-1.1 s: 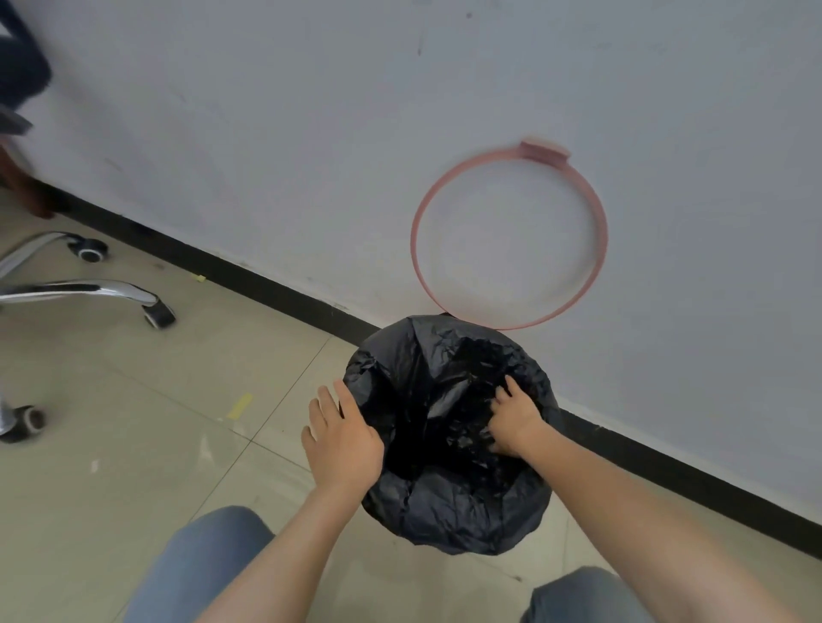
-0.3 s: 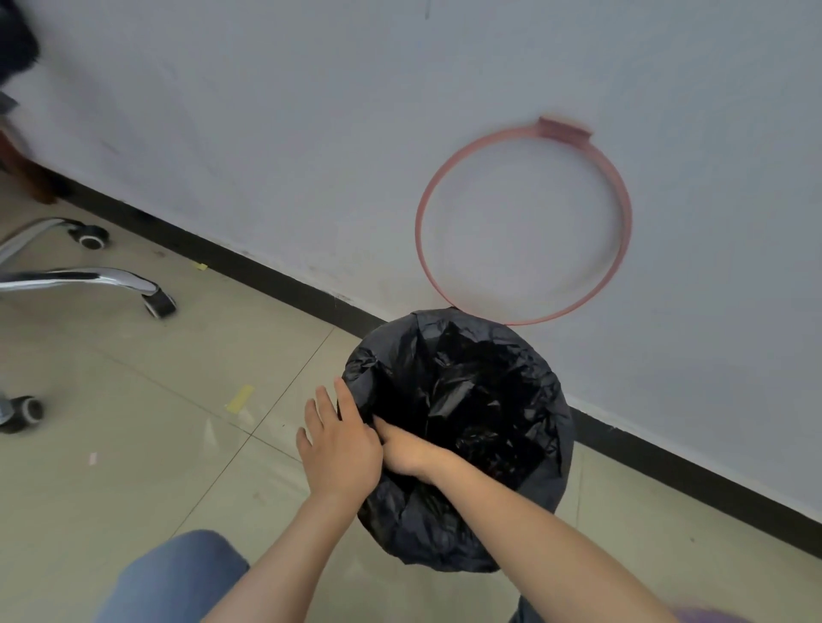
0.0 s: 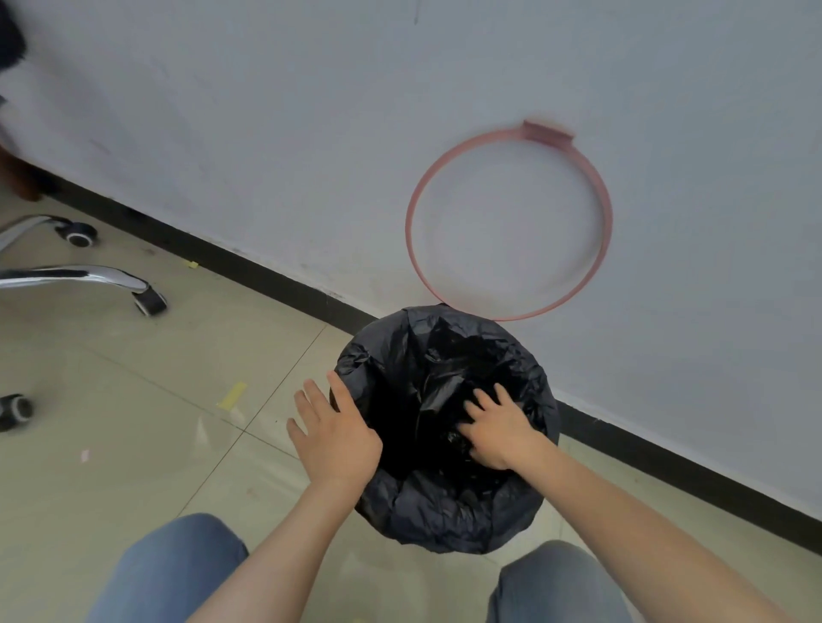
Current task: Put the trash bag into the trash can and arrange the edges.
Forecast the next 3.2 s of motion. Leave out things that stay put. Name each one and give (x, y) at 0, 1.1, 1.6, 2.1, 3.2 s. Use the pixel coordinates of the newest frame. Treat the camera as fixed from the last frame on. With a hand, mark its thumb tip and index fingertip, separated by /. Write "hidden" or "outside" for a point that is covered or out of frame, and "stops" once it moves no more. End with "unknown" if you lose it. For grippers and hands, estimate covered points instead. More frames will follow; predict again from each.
black trash bag: (446, 428) (457, 432) (461, 444) stops
pink plastic retaining ring: (509, 224) (515, 230) (468, 388) (467, 392) (467, 410)
left hand: (360, 422)/(324, 369) (369, 429)/(332, 363) (351, 399)/(320, 376) (352, 398)/(366, 393) (379, 419)/(363, 396)
right hand: (466, 445)/(456, 417) (589, 259)/(613, 238) (473, 494)/(463, 439) (413, 470)/(428, 440) (437, 516)/(430, 477)

